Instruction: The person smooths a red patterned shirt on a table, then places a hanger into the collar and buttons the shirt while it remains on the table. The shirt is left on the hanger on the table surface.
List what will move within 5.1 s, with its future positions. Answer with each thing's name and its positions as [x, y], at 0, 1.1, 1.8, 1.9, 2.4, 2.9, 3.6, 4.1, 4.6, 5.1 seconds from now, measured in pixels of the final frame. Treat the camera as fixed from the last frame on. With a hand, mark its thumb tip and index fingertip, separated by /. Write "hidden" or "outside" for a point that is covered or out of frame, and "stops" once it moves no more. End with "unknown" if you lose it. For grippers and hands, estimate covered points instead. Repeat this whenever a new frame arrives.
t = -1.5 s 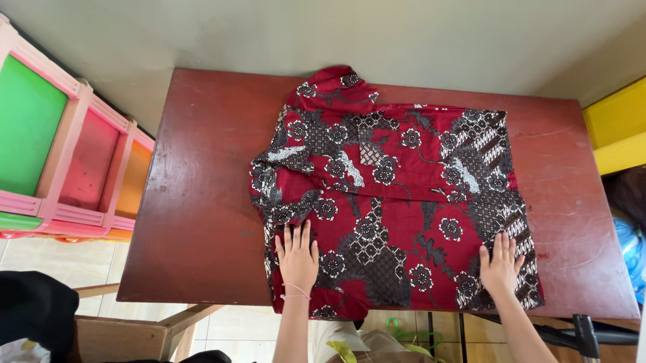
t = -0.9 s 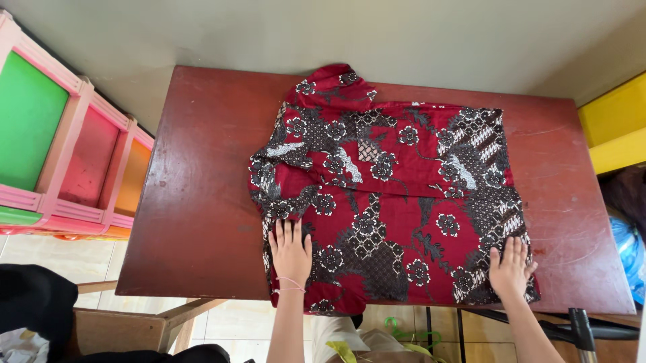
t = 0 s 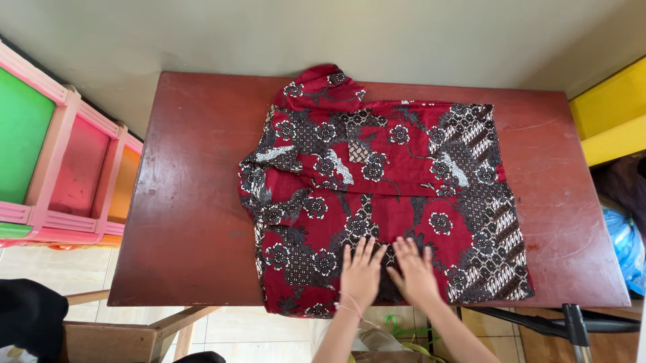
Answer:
left hand: [378, 265]/[380, 244] [377, 243]/[380, 221] [363, 220]/[366, 200] [349, 216]/[353, 196] [352, 230]/[351, 209] [322, 243]/[315, 221] [346, 250]/[334, 227] [315, 238]/[304, 218] [307, 244]/[303, 222] [331, 236]/[329, 214]
right hand: [391, 269]/[399, 242] [388, 253]/[394, 228] [414, 233]/[425, 212] [455, 223]/[476, 204] [462, 230]/[480, 216] [490, 252]/[513, 240] [453, 250]/[466, 241] [484, 251]/[505, 238] [477, 248]/[493, 231] [473, 251]/[495, 233]

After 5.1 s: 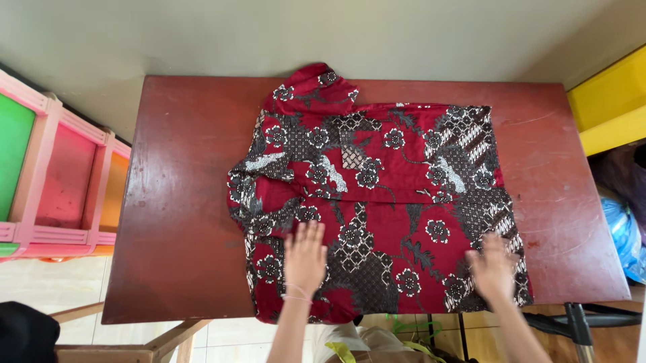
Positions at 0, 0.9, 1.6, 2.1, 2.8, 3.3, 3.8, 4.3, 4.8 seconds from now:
left hand: [324, 244]/[320, 221] [379, 240]/[379, 217] [370, 259]/[374, 237] [379, 276]/[376, 251] [297, 269]/[287, 246] [343, 248]/[336, 226] [301, 209]/[290, 198] [298, 211]/[290, 210] [291, 213]/[282, 214]
right hand: [469, 250]/[491, 230] [384, 243]/[388, 219] [392, 266]/[399, 239] [392, 281]/[405, 254] [485, 264]/[511, 246] [416, 244]/[432, 218] [488, 204]/[487, 187] [508, 186]/[504, 183] [490, 194]/[492, 190]

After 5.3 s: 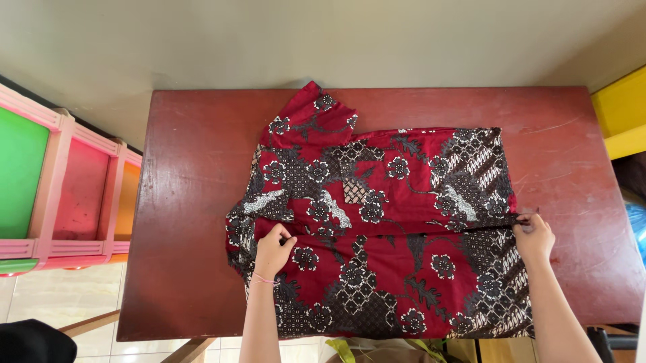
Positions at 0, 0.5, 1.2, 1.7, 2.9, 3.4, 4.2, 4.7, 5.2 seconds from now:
left hand: [294, 238]/[286, 237] [300, 238]/[288, 236] [300, 227]/[299, 225] [348, 208]/[352, 192] [335, 149]/[323, 133] [316, 145]/[309, 126] [364, 175]/[362, 155] [367, 205]/[363, 183] [378, 255]/[373, 230]
right hand: [514, 221]/[518, 216] [508, 231]/[517, 220] [534, 222]/[534, 217] [442, 211]/[442, 193] [401, 162]/[412, 142] [457, 140]/[478, 130] [379, 195]/[387, 170] [397, 214]/[406, 190] [404, 263]/[409, 236]

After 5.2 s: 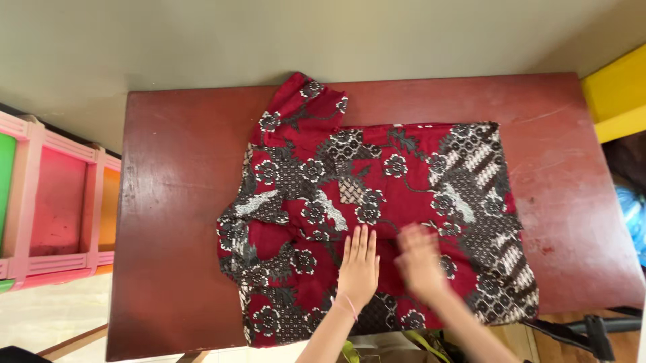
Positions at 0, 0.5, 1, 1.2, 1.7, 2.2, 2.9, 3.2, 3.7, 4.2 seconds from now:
red patterned shirt: [372, 236] [372, 236] [372, 236] [374, 242] [375, 214] [378, 209] stops
left hand: [377, 257]/[370, 232] [366, 277]/[361, 252] [327, 286]/[321, 263] [326, 271]/[321, 249] [321, 233]/[321, 212] [366, 266]/[371, 243] [362, 297]/[364, 274] [293, 301]/[284, 279] [387, 306]/[393, 286] [330, 297]/[322, 271]
right hand: [402, 261]/[406, 233] [478, 259]/[499, 241] [495, 262]/[522, 239] [469, 245]/[491, 220] [464, 218]/[481, 195] [384, 264]/[388, 235] [442, 291]/[461, 264] [505, 286]/[529, 263] [411, 300]/[416, 273] [391, 279]/[401, 254]

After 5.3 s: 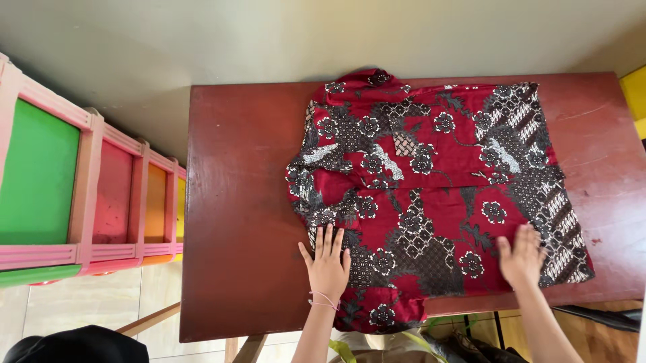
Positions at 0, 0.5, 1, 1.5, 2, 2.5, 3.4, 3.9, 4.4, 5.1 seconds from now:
right hand: [498, 228]/[524, 214] [457, 236]/[473, 216] [378, 252]/[382, 226] [370, 238]/[378, 209] [431, 240]/[430, 229] [529, 240]/[562, 229] [441, 246]/[446, 217] [399, 252]/[401, 222] [431, 247]/[441, 223] [414, 275]/[419, 248]

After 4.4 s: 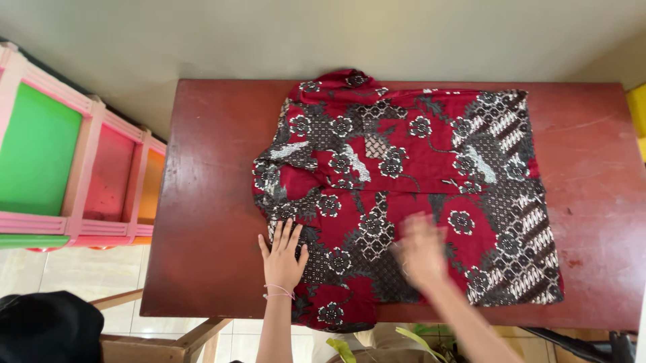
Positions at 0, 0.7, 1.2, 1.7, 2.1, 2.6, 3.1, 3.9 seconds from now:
left hand: [302, 246]/[297, 225] [306, 246]/[301, 225] [312, 253]/[300, 231] [305, 250]/[302, 226] [370, 272]/[370, 245] [366, 260]/[361, 233] [356, 258]/[347, 231] [361, 219]/[361, 199]
right hand: [401, 248]/[414, 225] [379, 274]/[387, 247] [461, 252]/[481, 231] [484, 265]/[519, 245] [382, 281]/[390, 254] [392, 262]/[401, 238] [467, 239]/[474, 237] [417, 233]/[424, 214]

